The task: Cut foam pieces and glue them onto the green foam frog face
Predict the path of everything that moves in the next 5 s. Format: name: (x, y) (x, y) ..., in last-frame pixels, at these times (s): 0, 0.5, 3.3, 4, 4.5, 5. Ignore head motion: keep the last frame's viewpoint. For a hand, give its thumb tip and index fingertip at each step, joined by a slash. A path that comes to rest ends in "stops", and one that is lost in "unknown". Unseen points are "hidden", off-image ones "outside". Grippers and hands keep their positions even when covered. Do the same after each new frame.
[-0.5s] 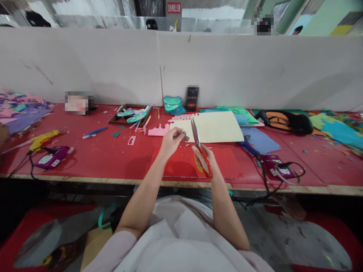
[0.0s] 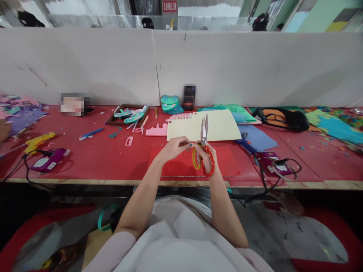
scissors with yellow and red handles: (204, 144) (199, 142) hidden hidden (192, 145) (216, 136)
small pale foam piece: (192, 144) (189, 142) (182, 129) (182, 130) (179, 131) (172, 140)
left hand: (191, 145)/(190, 148) (188, 141)/(188, 143) (183, 128)/(181, 131) (181, 130)/(181, 132) (179, 131)/(177, 133) (170, 137)/(172, 137)

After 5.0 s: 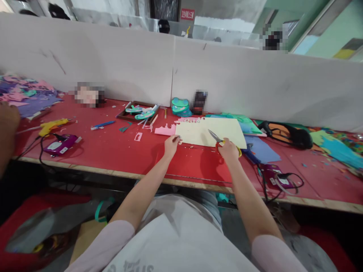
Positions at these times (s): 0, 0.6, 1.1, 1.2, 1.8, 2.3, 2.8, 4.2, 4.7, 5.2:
right hand: (218, 145)/(223, 140) (198, 140)/(194, 139) (183, 142)/(183, 142) (182, 143)/(182, 142) (182, 144)/(181, 143) (183, 144)/(180, 142) (182, 143)/(181, 143) (183, 142)/(182, 143) (185, 139)/(188, 137) (184, 141)/(186, 138)

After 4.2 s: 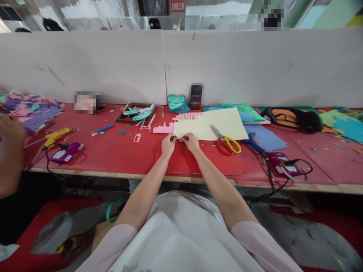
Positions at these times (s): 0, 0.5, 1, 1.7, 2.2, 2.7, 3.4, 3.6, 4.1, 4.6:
small pale foam piece: (178, 138) (178, 137) (179, 137) (178, 137) (179, 137) (178, 129) stops
left hand: (175, 138)/(176, 136) (176, 137)/(178, 135) (177, 137)/(179, 135) (176, 137)/(179, 137) (177, 138)/(180, 137) (178, 129)/(179, 128) stops
right hand: (182, 138)/(182, 139) (184, 135)/(186, 133) (183, 137)/(184, 134) (200, 133)/(199, 137) (194, 133)/(197, 135) (188, 126)/(193, 127) (192, 123)/(195, 126) (193, 122)/(195, 126) (195, 125)/(199, 128) (196, 126)/(200, 129)

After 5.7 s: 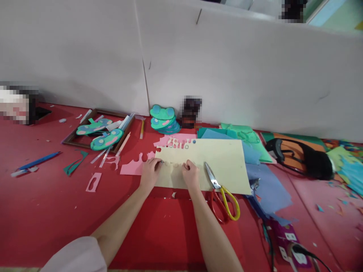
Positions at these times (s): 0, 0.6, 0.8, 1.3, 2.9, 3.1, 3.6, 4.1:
green foam frog face: (162, 113) (162, 113) (162, 113) (162, 113) (163, 112) (163, 112) (167, 128) (181, 163)
left hand: (160, 163)/(162, 163) (160, 164)/(163, 164) (161, 164)/(163, 164) (160, 160)/(163, 159) (153, 113)/(152, 115) (152, 112)/(151, 113) (156, 137)/(151, 138) (168, 164)/(166, 164)

